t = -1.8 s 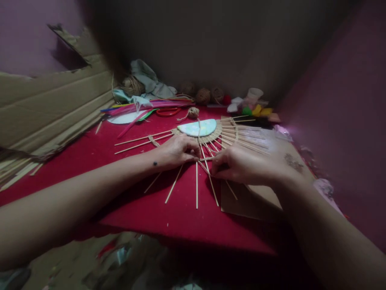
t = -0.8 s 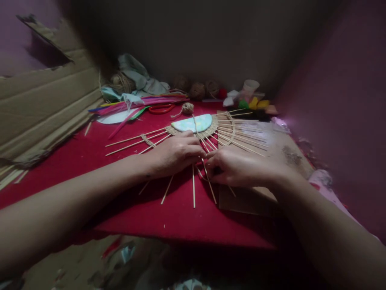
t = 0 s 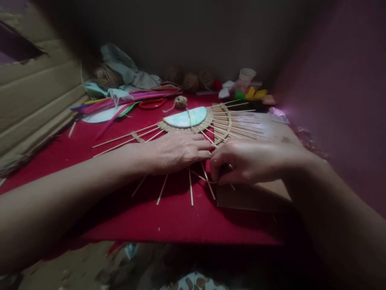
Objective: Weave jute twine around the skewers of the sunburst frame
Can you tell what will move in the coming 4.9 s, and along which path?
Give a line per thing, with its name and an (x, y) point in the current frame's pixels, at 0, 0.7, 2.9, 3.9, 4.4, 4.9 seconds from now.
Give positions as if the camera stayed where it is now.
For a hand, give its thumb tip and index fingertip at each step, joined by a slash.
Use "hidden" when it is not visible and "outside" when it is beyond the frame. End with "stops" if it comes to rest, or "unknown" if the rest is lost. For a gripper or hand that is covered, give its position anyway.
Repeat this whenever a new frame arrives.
sunburst skewer frame: (187, 134) (186, 135) (166, 132) stops
jute twine strand: (208, 180) (208, 170) hidden (217, 175) (216, 121) (221, 103)
left hand: (204, 162)/(205, 166) (197, 171)/(203, 168) (194, 149)/(190, 155) (192, 152)/(190, 158) (192, 160)/(191, 160) (195, 146)/(189, 147)
right hand: (221, 181)/(216, 187) (224, 166)/(218, 173) unknown

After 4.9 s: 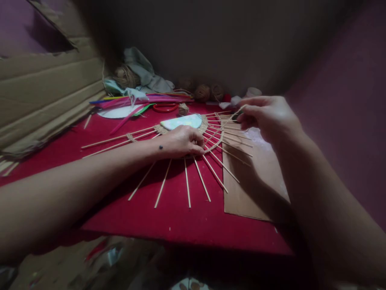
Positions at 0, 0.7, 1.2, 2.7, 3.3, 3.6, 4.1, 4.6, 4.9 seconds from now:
jute twine strand: (234, 115) (217, 144) (210, 147) (210, 160) (212, 160) (214, 165) (220, 180) (221, 169) (232, 137)
left hand: (206, 152)/(200, 152) (209, 148)/(203, 152) (197, 140)/(195, 141) (192, 156)/(194, 154) (200, 157)/(200, 158) (204, 156)/(203, 158) (199, 153)/(200, 153) unknown
right hand: (244, 109)/(239, 103) (222, 142)/(205, 127) (214, 148)/(209, 149) (222, 161)/(216, 165) (224, 160)/(218, 165) (224, 167)/(218, 171) (231, 186)/(226, 194) (238, 164)/(240, 172) (247, 133)/(241, 137)

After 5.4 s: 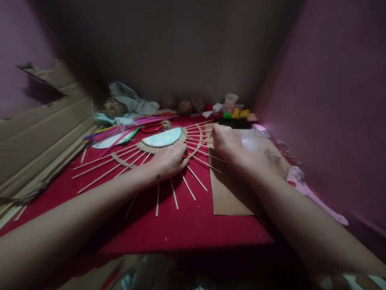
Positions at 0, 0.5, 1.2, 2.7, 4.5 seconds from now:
sunburst skewer frame: (164, 151) (164, 151) (164, 150) (162, 152) (159, 157)
jute twine strand: (207, 139) (207, 146) (210, 153) (217, 144) (186, 116)
small jute twine ball: (166, 125) (166, 125) (166, 125) (166, 125) (175, 107)
left hand: (188, 160)/(185, 157) (193, 157)/(190, 157) (195, 157)/(195, 159) (191, 159)/(190, 163) (191, 172)/(192, 167)
right hand: (216, 133)/(213, 135) (217, 140)/(214, 143) (221, 147)/(218, 151) (231, 138)/(225, 141) (178, 97)/(178, 103)

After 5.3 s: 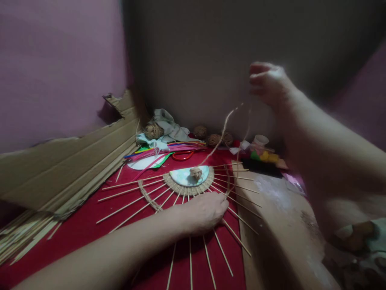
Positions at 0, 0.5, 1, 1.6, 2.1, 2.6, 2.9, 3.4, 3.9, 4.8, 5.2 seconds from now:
sunburst skewer frame: (189, 193) (189, 194) (191, 193) (192, 192) (193, 193) (194, 191) (192, 187) (198, 195) (202, 195) (201, 197) (205, 198)
jute twine strand: (244, 105) (236, 164) (238, 160) (231, 184) (231, 187) (233, 184) (233, 180) (247, 191) (245, 194) (243, 199) (241, 206)
small jute twine ball: (195, 174) (193, 182) (228, 136) hidden hidden hidden hidden hidden hidden hidden hidden
left hand: (222, 220)/(221, 214) (218, 213)/(219, 215) (224, 219)/(222, 215) (224, 220)/(224, 213) (222, 212)/(230, 204) (227, 196)/(226, 196) (205, 181)/(206, 172) (211, 190)/(212, 170) (189, 164)/(188, 155) (200, 173)/(201, 170) (232, 214)/(231, 212)
right hand: (257, 78)/(252, 68) (201, 186)/(187, 182) (222, 127)/(225, 119) (244, 190)/(231, 188) (236, 193)/(228, 192) (235, 188)/(231, 189) (237, 187)/(231, 189) (251, 206)/(243, 204) (250, 212)/(244, 214) (244, 213)/(239, 215) (249, 212)/(244, 216)

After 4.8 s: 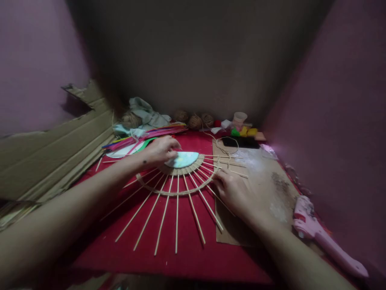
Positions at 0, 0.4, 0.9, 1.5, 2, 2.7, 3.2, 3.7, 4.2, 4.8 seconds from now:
jute twine strand: (216, 170) (215, 176) (225, 184) (233, 194) (235, 197) (235, 199) (227, 163) (224, 159) (224, 164) (225, 161)
left hand: (175, 153)/(179, 151) (205, 183)/(205, 182) (212, 186)/(213, 191) (214, 180)/(214, 183) (213, 179)/(213, 182) (212, 177)/(212, 181) (216, 180)/(217, 181) (216, 176)/(218, 171) (217, 179)/(219, 177) (133, 165)/(142, 159)
right hand: (217, 180)/(213, 184) (220, 179)/(217, 183) (238, 181)/(232, 183) (247, 191)/(242, 195) (250, 200)/(246, 203) (250, 201)/(247, 204) (238, 168)/(233, 168) (232, 160)/(230, 160) (236, 163)/(231, 164) (234, 167)/(229, 169)

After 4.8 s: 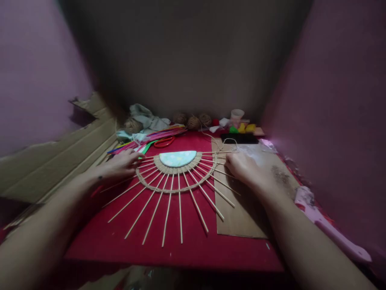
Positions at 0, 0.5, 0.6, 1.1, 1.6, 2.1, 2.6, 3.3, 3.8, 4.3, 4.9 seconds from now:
sunburst skewer frame: (177, 173) (182, 171) (177, 168) (173, 169) (175, 168) (174, 168) (174, 169) (174, 170) (175, 170) (173, 170) (171, 168)
jute twine strand: (224, 158) (225, 164) (219, 165) (220, 172) (229, 177) (232, 186) (235, 180) (223, 165) (227, 163) (227, 162) (232, 168)
left hand: (137, 168)/(145, 162) (147, 156)/(149, 156) (145, 153)/(148, 153) (189, 163)/(192, 163) (216, 175)/(216, 175) (211, 174)/(215, 174) (212, 175)/(214, 175) (210, 174)/(214, 171) (213, 171)/(221, 163) (221, 163)/(218, 162) (215, 156)/(216, 158)
right hand: (233, 162)/(229, 165) (242, 177)/(234, 182) (234, 175)/(229, 182) (226, 176)/(225, 176) (242, 177)/(235, 180) (241, 189)/(241, 193) (249, 176)/(247, 181) (234, 155)/(232, 155) (237, 158)/(234, 158) (237, 159)/(234, 160) (244, 165)/(241, 166)

